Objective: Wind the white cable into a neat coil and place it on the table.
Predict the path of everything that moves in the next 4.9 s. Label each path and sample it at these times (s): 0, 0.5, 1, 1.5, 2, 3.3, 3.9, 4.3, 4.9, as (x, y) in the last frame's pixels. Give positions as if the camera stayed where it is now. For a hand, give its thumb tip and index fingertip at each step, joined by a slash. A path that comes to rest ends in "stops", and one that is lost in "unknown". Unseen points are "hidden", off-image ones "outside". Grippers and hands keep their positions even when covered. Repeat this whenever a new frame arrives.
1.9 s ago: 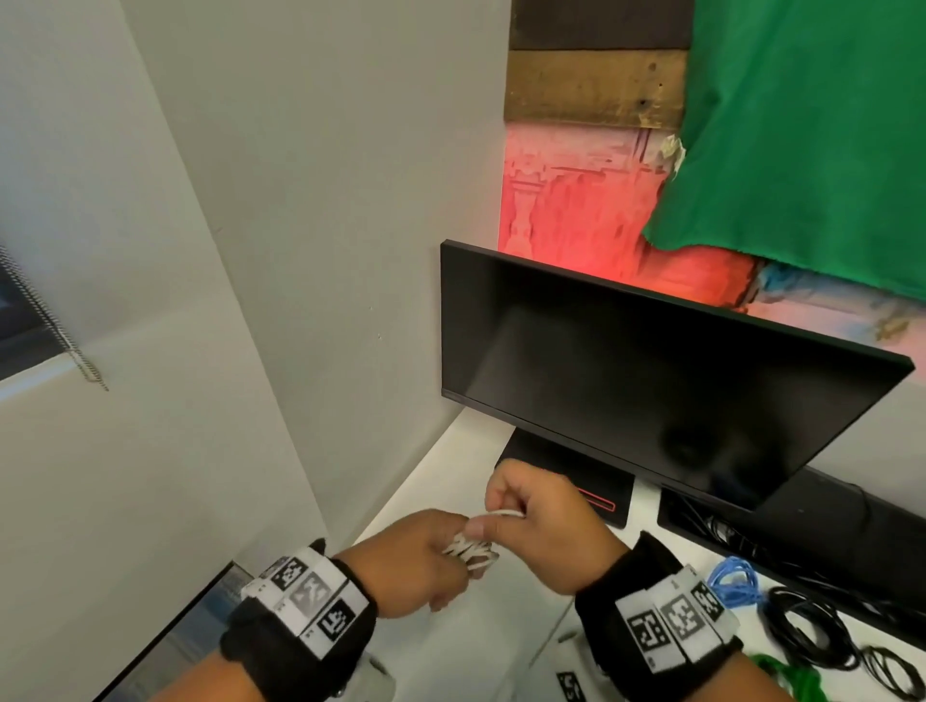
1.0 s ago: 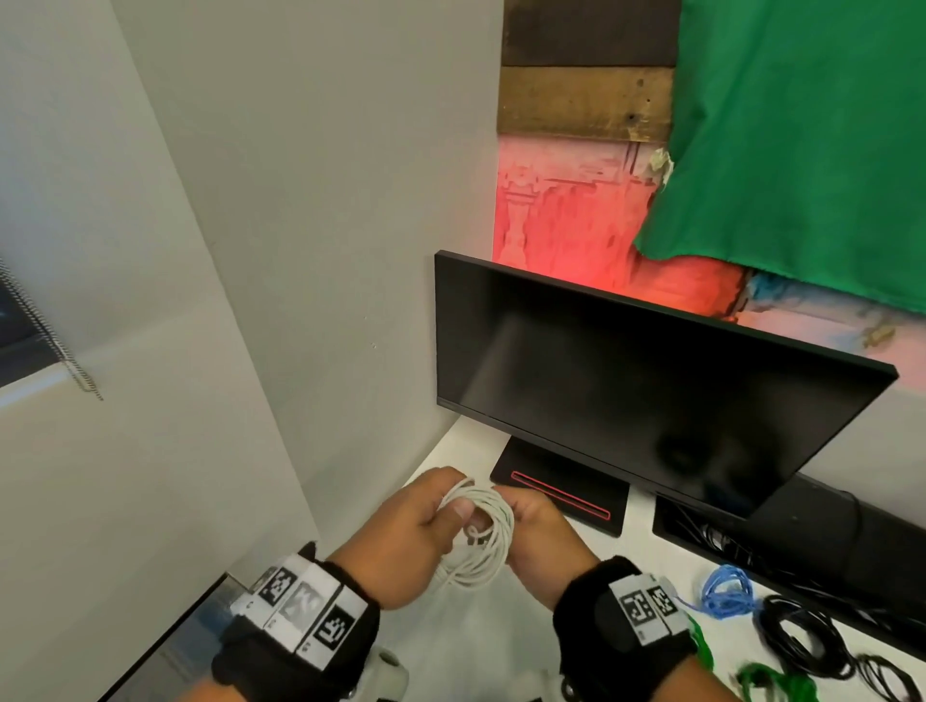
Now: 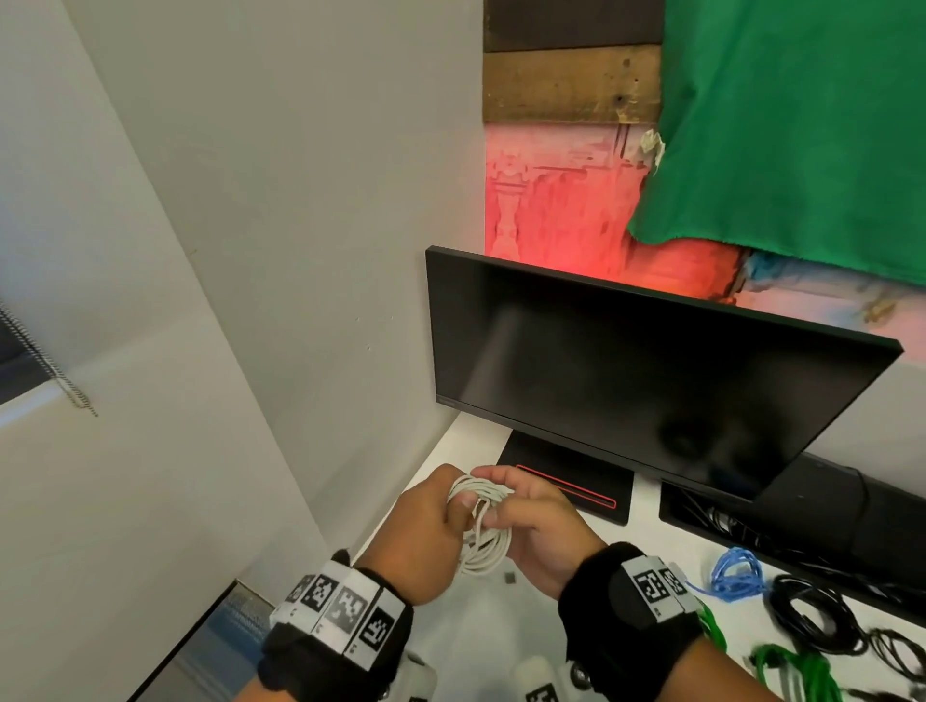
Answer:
white cable: (480, 524) (490, 512) (485, 540) (497, 541) (462, 543) (484, 540) (468, 530) (466, 545) (448, 517)
left hand: (471, 486)/(477, 491) (481, 497)/(480, 497) (475, 509)/(482, 515) (481, 508)/(491, 520) (438, 504)/(435, 506) (464, 500)/(470, 513) (466, 535)/(460, 514) (457, 535)/(455, 528) (424, 495)/(427, 497)
right hand: (482, 527)/(464, 484) (483, 544)/(471, 481) (504, 544)/(501, 517) (527, 535)/(506, 530) (547, 530)/(566, 562) (491, 513)/(483, 504) (487, 531)/(470, 517) (485, 570)/(485, 568) (522, 528)/(555, 550)

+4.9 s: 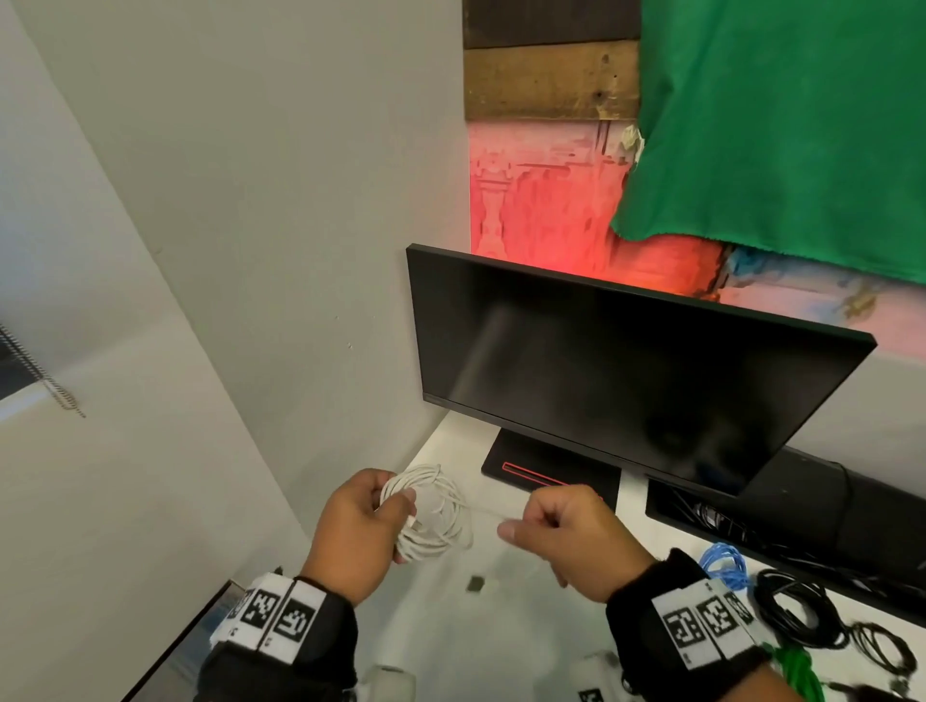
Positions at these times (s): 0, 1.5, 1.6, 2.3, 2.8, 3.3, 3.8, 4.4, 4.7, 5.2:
white cable: (425, 514) (500, 572) (501, 569) (486, 572) (496, 577) (524, 583) (518, 580) (522, 617) (510, 598) (507, 597)
left hand: (402, 493)/(406, 495) (499, 563)/(489, 551) (497, 563)/(485, 551) (490, 585)/(495, 541) (477, 556)/(486, 554) (529, 572)/(520, 575) (514, 556)/(498, 570) (522, 607)/(523, 595) (498, 590)/(488, 577) (506, 585)/(505, 579)
right hand: (498, 524)/(532, 546) (501, 523)/(510, 510) (500, 525)/(505, 516) (494, 570)/(510, 586) (528, 566)/(531, 584) (557, 552)/(546, 570) (543, 557)/(512, 565) (542, 612)/(519, 583) (522, 582)/(525, 564) (528, 553)/(531, 567)

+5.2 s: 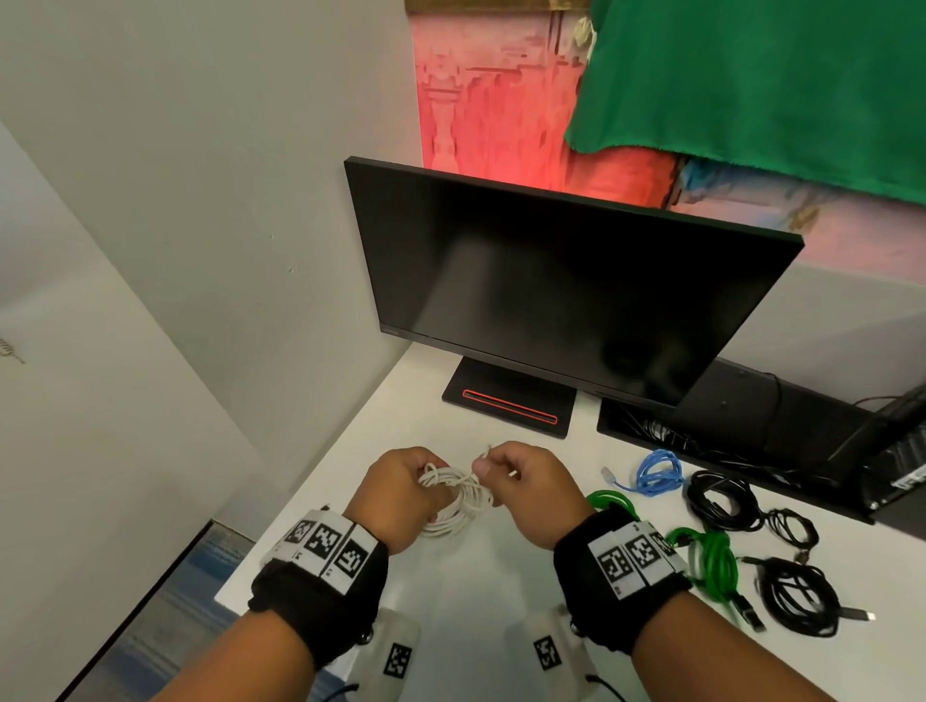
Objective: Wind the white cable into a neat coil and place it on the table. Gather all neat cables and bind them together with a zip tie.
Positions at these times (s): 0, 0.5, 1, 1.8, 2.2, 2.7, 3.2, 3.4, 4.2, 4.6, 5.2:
white cable: (454, 499) (457, 485) (435, 492) (443, 497) (475, 490) (507, 512) (505, 554) (484, 533) (491, 522) (529, 539) (539, 523)
green coiled cable: (611, 505) (611, 505) (611, 505) (611, 505) (611, 505) (611, 505) (611, 505) (611, 505) (610, 502) (585, 531) (584, 557)
left hand: (454, 490)/(452, 484) (451, 473)/(449, 464) (446, 486)/(436, 458) (445, 468)/(438, 471) (470, 492)/(475, 462) (513, 530)/(520, 514) (531, 506)/(515, 545) (488, 500)/(480, 536) (489, 485)/(499, 514) (546, 470)/(559, 517) (555, 544)/(541, 551)
right hand: (474, 460)/(476, 472) (467, 453)/(458, 451) (466, 483)/(447, 474) (457, 477)/(473, 498) (507, 437)/(511, 470) (501, 458)/(507, 493) (501, 464)/(511, 514) (583, 466)/(593, 480) (608, 478)/(616, 490) (569, 500)/(585, 509) (649, 492)/(649, 471)

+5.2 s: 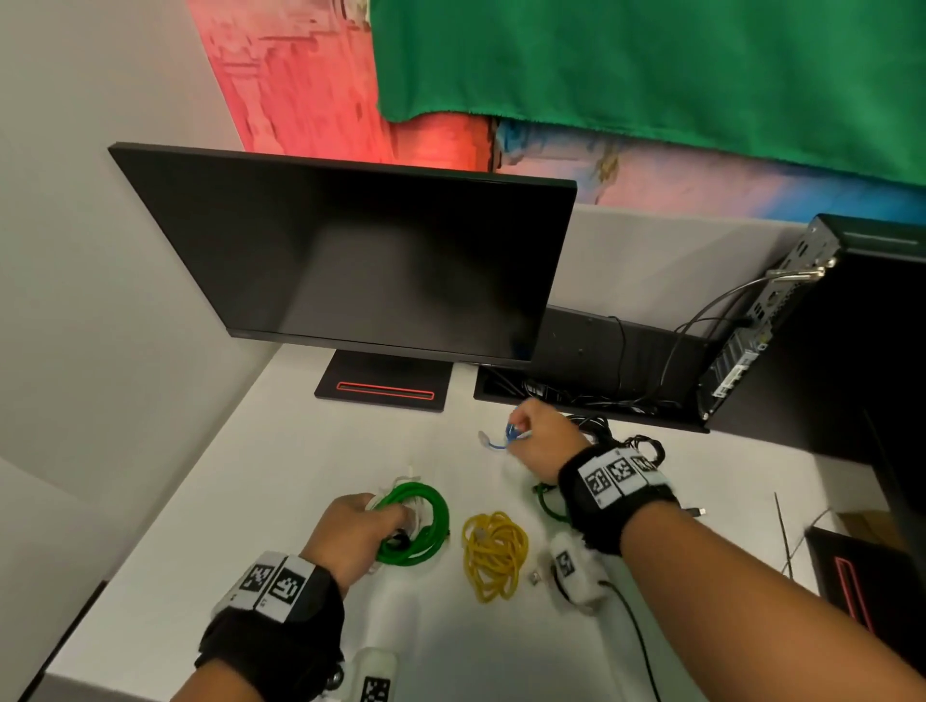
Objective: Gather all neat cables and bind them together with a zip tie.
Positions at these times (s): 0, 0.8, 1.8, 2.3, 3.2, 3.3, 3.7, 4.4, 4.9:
white cable: (394, 499) (347, 487) (333, 511) (357, 521) (364, 505) (364, 504) (370, 548) (411, 475) (400, 480)
green coiled cable: (412, 522) (371, 497) (340, 544) (372, 552) (371, 536) (369, 535) (375, 528) (422, 509) (411, 524)
blue coiled cable: (514, 433) (454, 447) (364, 537) (389, 541) (379, 489) (374, 486) (394, 483) (446, 509) (436, 509)
yellow coiled cable: (495, 554) (495, 554) (486, 558) (475, 541) (419, 514) (412, 513) (417, 510) (455, 507) (448, 511)
left hand: (406, 516)/(402, 526) (368, 471)/(372, 504) (355, 539)/(352, 539) (384, 542)/(374, 548) (397, 523)/(404, 522) (394, 521)/(407, 516) (388, 477)/(413, 493) (446, 509)/(442, 491) (439, 509)/(434, 496)
right hand: (507, 446)/(507, 427) (454, 434)/(469, 451) (504, 558)/(511, 549) (447, 598)/(491, 529) (425, 484)/(424, 501) (419, 479)/(426, 499) (421, 480)/(427, 483) (543, 423)/(548, 435) (636, 448)/(647, 457)

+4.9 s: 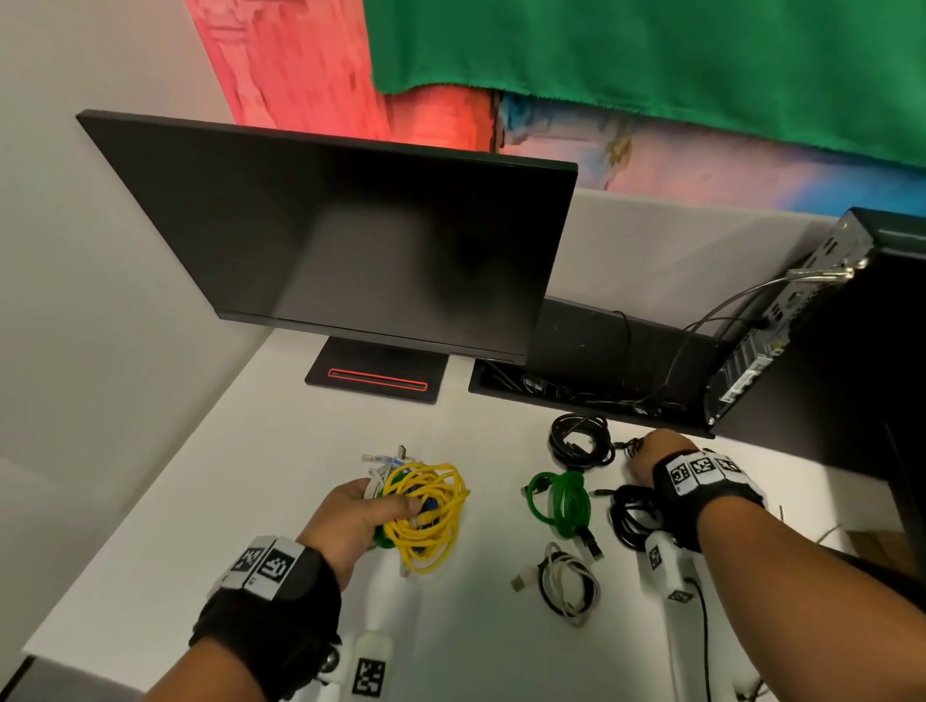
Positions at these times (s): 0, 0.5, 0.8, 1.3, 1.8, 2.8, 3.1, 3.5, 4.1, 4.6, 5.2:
white cable: (379, 478) (395, 480) (367, 487) (371, 538) (384, 524) (405, 501) (396, 501) (369, 491) (350, 492) (357, 549) (369, 554)
green coiled cable: (383, 528) (402, 509) (378, 529) (377, 535) hidden hidden hidden hidden hidden (380, 547) (391, 554)
blue coiled cable: (420, 507) (414, 474) (385, 465) (390, 461) (396, 457) hidden hidden hidden hidden (395, 544) (407, 550)
yellow coiled cable: (425, 514) (434, 528) (411, 513) (394, 506) (426, 493) (440, 532) (434, 537) (406, 527) (386, 527) (411, 546) (422, 551)
small black coiled cable: (635, 450) (458, 512) (426, 501) (401, 483) (437, 486) (447, 528) (441, 534) (417, 523) (395, 526) (425, 536) (441, 552)
black zip tie: (825, 537) (825, 537) (825, 537) (825, 537) (825, 537) (774, 611) (700, 440) hidden hidden hidden hidden
left hand: (418, 510)/(415, 495) (439, 523)/(429, 505) (413, 516)/(419, 492) (416, 498)/(425, 482) (429, 499)/(442, 479) (437, 536)/(438, 521) (430, 542)/(429, 527) (407, 532)/(402, 524) (392, 523)/(374, 521) (350, 551)/(385, 542) (373, 565)/(393, 555)
right hand: (634, 452)/(645, 461) (468, 481)/(462, 512) (436, 471)/(436, 477) (408, 471)/(402, 440) (441, 470)/(444, 430) (729, 661)/(729, 673) (648, 527)/(646, 533) (442, 511)/(445, 517) (412, 516)/(410, 512) (440, 547)/(425, 557) (435, 553)/(444, 565)

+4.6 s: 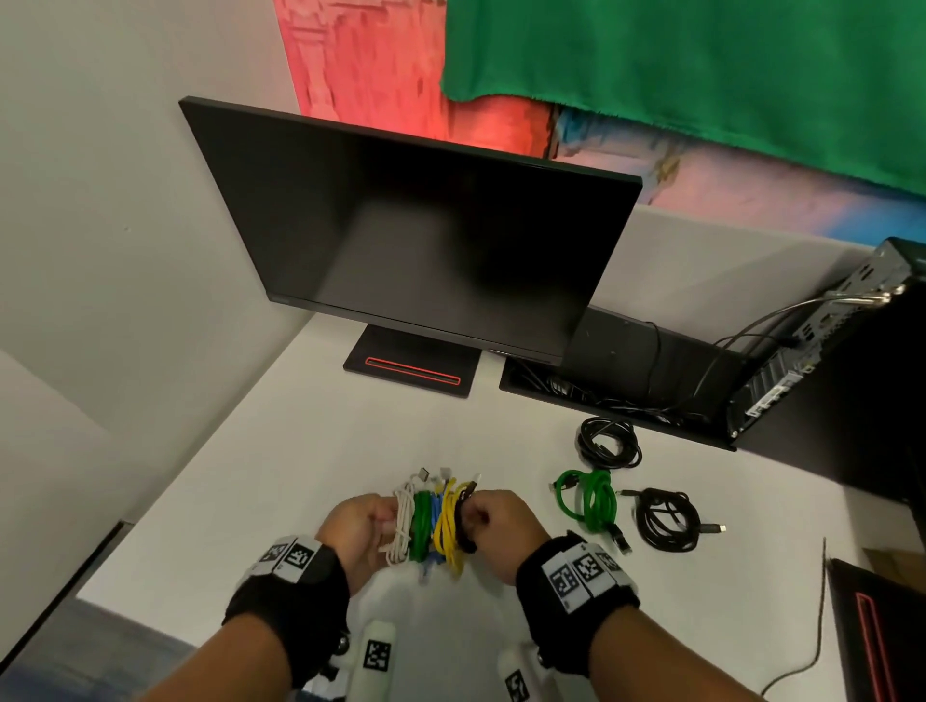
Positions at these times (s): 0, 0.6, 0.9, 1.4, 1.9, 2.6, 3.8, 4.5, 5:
white cable: (399, 525) (407, 533) (410, 528) (404, 523) (397, 512) (403, 504) (395, 494) stops
green coiled cable: (421, 525) (427, 534) (430, 531) (422, 533) (411, 529) (405, 530) (396, 514) stops
blue coiled cable: (435, 524) (443, 532) (445, 530) (433, 544) (421, 546) (395, 561) (398, 537) stops
yellow coiled cable: (450, 527) (457, 534) (459, 530) (448, 537) (435, 533) (421, 566) (420, 541) stops
small black coiled cable: (464, 518) (476, 535) (476, 526) (467, 529) (455, 519) (435, 554) (444, 541) stops
black zip tie: hidden hidden hidden hidden (503, 549) (427, 495) (389, 451) stops
left hand: (394, 527)/(425, 521) (409, 543)/(432, 535) (408, 542)/(431, 535) (395, 522)/(404, 534) (387, 503)/(397, 509) (391, 496)/(402, 496) (391, 464)/(407, 459) stops
right hand: (477, 530)/(465, 538) (468, 537)/(477, 548) (477, 547)/(475, 547) (470, 538)/(476, 549) (513, 558)/(448, 544) (414, 545)/(444, 562) (404, 458)/(397, 476) (404, 456)/(401, 479) (403, 451)/(394, 467)

